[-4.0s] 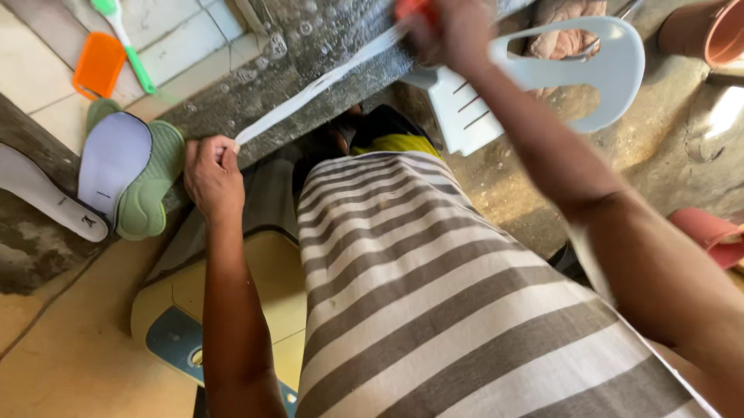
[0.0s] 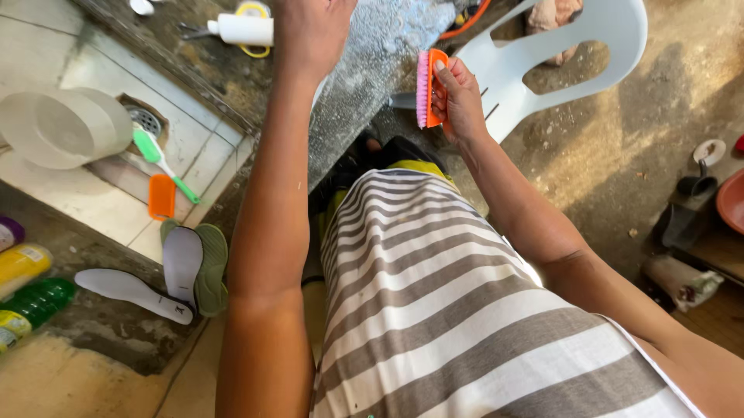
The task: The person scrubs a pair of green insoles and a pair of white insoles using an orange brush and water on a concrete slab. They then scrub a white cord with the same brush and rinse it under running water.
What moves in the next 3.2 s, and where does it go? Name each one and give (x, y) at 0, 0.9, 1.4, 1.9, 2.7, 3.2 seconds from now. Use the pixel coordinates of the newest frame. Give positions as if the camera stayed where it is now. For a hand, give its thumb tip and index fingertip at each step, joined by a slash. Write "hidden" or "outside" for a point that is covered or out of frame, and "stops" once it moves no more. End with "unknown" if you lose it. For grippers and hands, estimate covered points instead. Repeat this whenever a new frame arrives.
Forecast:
orange scrub brush with pink bristles: (432, 88) (308, 156) (308, 94) (313, 93) (268, 160) (261, 175)
white cord (bunch of shoelaces): (319, 93) (278, 174) (272, 176) (282, 185) (270, 201) (261, 204)
left hand: outside/(333, 4) (265, 220)/(258, 219) (255, 227)/(249, 229) (249, 240)/(244, 242) (231, 250)/(224, 263) (229, 247)/(222, 260)
right hand: (441, 64)/(442, 79) (299, 163)/(298, 144) (291, 99)/(298, 99) (297, 98)/(308, 86) (276, 163)/(269, 147) (265, 182)/(256, 166)

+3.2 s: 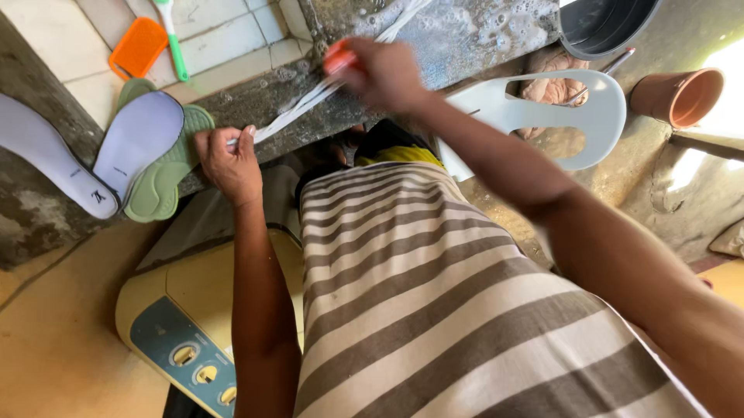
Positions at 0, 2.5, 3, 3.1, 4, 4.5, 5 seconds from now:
orange scrub brush with pink bristles: (342, 60) (533, 32) (542, 30) (532, 39) (364, 27) (467, 25) (489, 69)
white cord (bunch of shoelaces): (316, 96) (361, 64) (525, 9) (449, 34) (324, 97) (332, 90) (338, 88)
left hand: (253, 128)/(239, 139) outside (487, 14)/(485, 17) (403, 54)/(403, 60) (260, 119)/(251, 134) (257, 125)/(226, 118) (429, 33)/(418, 15)
right hand: (342, 70)/(342, 47) (541, 12)/(534, 25) (563, 10)/(553, 23) (553, 15)/(546, 30) (365, 36)/(376, 13) outside/(486, 15) (505, 52)/(501, 65)

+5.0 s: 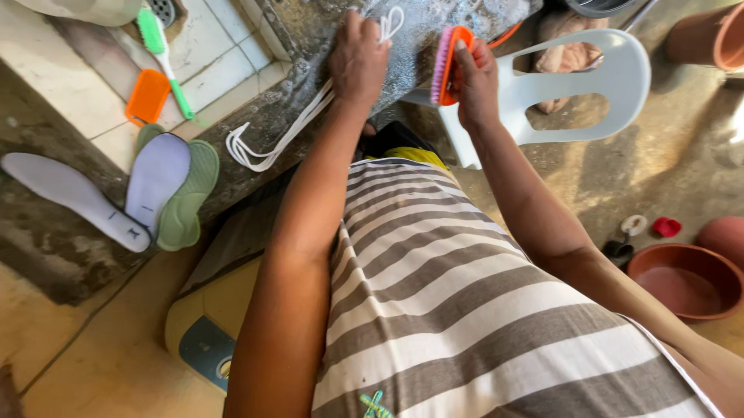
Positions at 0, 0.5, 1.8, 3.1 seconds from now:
orange scrub brush with pink bristles: (450, 66) (483, 43) (247, 124) (253, 146)
white cord (bunch of shoelaces): (308, 114) (437, 4) (253, 162) (242, 188)
left hand: (387, 40)/(371, 25) (444, 7)/(452, 6) (242, 184)/(232, 190) (221, 193)/(214, 196)
right hand: (462, 46)/(462, 59) (501, 17)/(495, 32) (262, 139)/(260, 130) (265, 143)/(256, 119)

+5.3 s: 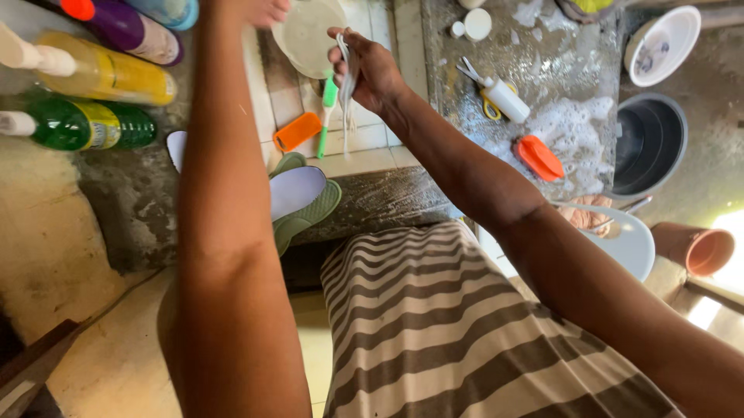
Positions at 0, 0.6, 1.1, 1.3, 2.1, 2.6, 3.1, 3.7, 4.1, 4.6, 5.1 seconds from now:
white cord (bunch of shoelaces): (345, 79) (320, 77) (298, 110) (295, 115) (292, 37) (291, 42) (282, 100) (307, 62) (273, 52) (289, 70) (303, 105)
left hand: outside (259, 84)/(261, 74) (259, 71)/(286, 54) (266, 77)/(288, 53) (282, 79)/(279, 45) (263, 107)/(277, 96) (272, 91)/(274, 64) (262, 70)/(263, 37) (273, 110)/(264, 87) (267, 113)/(295, 96) (319, 111)/(311, 82)
right hand: (351, 38)/(331, 38) (281, 14)/(284, 0) (271, 112)/(285, 109) (270, 71)/(263, 46) (270, 24)/(270, 26) (264, 10)/(265, 25) (266, 92)/(252, 48) (291, 64)/(289, 38) (275, 37)/(283, 39) (280, 67)/(278, 63) (305, 109)/(300, 65)

